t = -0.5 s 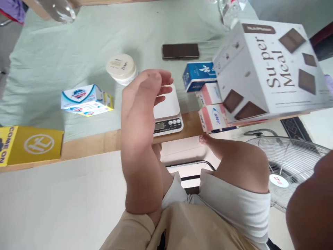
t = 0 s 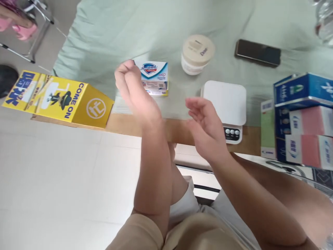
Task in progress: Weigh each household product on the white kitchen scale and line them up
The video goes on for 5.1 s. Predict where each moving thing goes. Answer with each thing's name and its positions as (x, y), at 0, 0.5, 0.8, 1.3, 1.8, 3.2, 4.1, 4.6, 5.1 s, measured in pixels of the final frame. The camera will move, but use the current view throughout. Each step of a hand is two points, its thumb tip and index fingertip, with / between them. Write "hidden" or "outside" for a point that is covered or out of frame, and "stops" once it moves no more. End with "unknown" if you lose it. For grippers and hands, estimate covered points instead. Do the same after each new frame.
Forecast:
blue and white Safeguard soap box: (152, 72) (152, 74) (214, 87) (236, 102) (236, 102) (264, 119) (259, 112) stops
yellow Safeguard soap box: (156, 90) (156, 90) (156, 90) (156, 90) (156, 90) (156, 90) (156, 90) (156, 90) (157, 80)
left hand: (130, 68)/(136, 66) (122, 68)/(139, 74) (189, 70)/(204, 69) (226, 77)/(224, 76) (224, 84)/(218, 83) (260, 114)/(256, 118) (247, 103)/(251, 106) (237, 97)/(243, 100) (166, 77)/(164, 71)

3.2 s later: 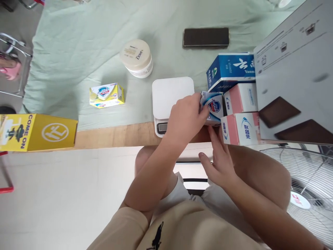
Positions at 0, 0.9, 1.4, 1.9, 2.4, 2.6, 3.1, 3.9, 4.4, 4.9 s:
blue and white Safeguard soap box: (213, 108) (210, 99) stops
yellow Safeguard soap box: (107, 95) (107, 95) (107, 95) (102, 96) (109, 97) (105, 99) (169, 104) (171, 102) (176, 106) (200, 127)
left hand: (203, 105)/(203, 109) (181, 100)/(183, 102) (167, 97)/(169, 100) (103, 93)/(95, 90) (95, 98)/(91, 98) (82, 101)/(87, 105) (145, 96)/(152, 108) (143, 94)/(135, 111) (163, 99)/(164, 102) (191, 113)/(191, 112)
right hand: (199, 152)/(211, 126) (193, 143)/(195, 126) (193, 138)/(199, 120) (150, 141)/(148, 120) unknown

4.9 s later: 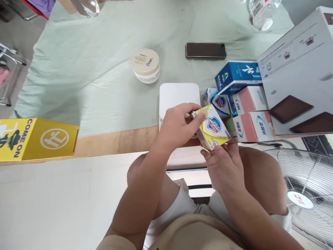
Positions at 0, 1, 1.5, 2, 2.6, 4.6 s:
yellow Safeguard soap box: (211, 128) (224, 125) stops
tall yellow COME ON box: (36, 139) (36, 139) (36, 139) (36, 139) (52, 131) (199, 86)
left hand: (206, 113)/(204, 113) (209, 116)/(211, 122) (211, 115)/(207, 123) (150, 91)/(152, 111) outside (162, 80)/(166, 69)
right hand: (214, 144)/(222, 139) (220, 145)/(220, 152) (222, 139)/(219, 147) (178, 132)/(187, 156) (35, 169)/(15, 135) (183, 139)/(202, 109)

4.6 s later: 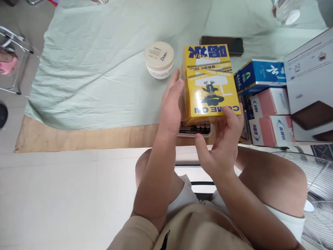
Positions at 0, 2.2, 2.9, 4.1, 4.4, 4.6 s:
tall yellow COME ON box: (211, 83) (209, 81) (88, 91) (24, 135) (27, 138) (27, 138)
left hand: (180, 77)/(182, 65) (201, 88)/(199, 73) unknown
right hand: (196, 138)/(221, 110) (207, 125)/(226, 90) (82, 111)/(77, 91) (11, 133)/(13, 131) (7, 127)/(28, 119) (91, 111)/(88, 104)

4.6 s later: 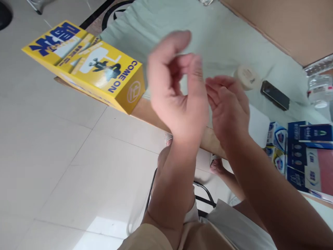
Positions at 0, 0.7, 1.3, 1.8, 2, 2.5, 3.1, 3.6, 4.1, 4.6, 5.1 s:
cream Dove jar: (246, 78) (246, 76) (291, 113) (283, 120) (283, 120) (283, 120) (285, 120) (296, 118) (195, 63) (145, 56) (125, 50)
left hand: (193, 57)/(185, 45) (241, 63)/(250, 69) (273, 88)/(285, 101) (267, 104)/(271, 98) (263, 93)/(267, 93) (258, 105)/(277, 104) (286, 124)/(280, 105) (297, 138)/(301, 100) (203, 83)/(194, 63) (160, 83)/(156, 73) (153, 82)/(148, 75)
right hand: (214, 87)/(213, 80) (268, 70)/(257, 75) (329, 134)/(314, 115) (301, 164)/(312, 153) (275, 168)/(284, 161) (281, 163)/(295, 157) (272, 147)/(292, 134) (280, 136)/(314, 117) (189, 80)/(200, 51) (153, 77)/(141, 40) (139, 68)/(131, 23)

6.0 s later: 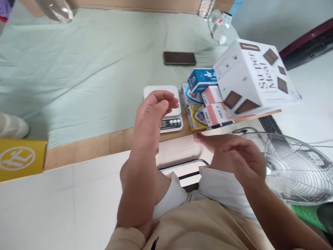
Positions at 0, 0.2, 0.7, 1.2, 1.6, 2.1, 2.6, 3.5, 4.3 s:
white Super Meal box: (251, 78) (251, 78) (261, 63) (151, 62) (159, 90) (162, 89) (164, 83) (156, 89) (103, 116)
left hand: (167, 101)/(174, 99) (248, 94)/(251, 81) outside/(305, 69) unknown
right hand: (228, 150)/(228, 147) (301, 127)/(322, 114) (313, 102)/(317, 70) (191, 115)/(186, 79) (175, 125)/(176, 98) (173, 134)/(172, 112) (179, 137)/(175, 117) (170, 133)/(177, 101) (117, 119)/(117, 93)

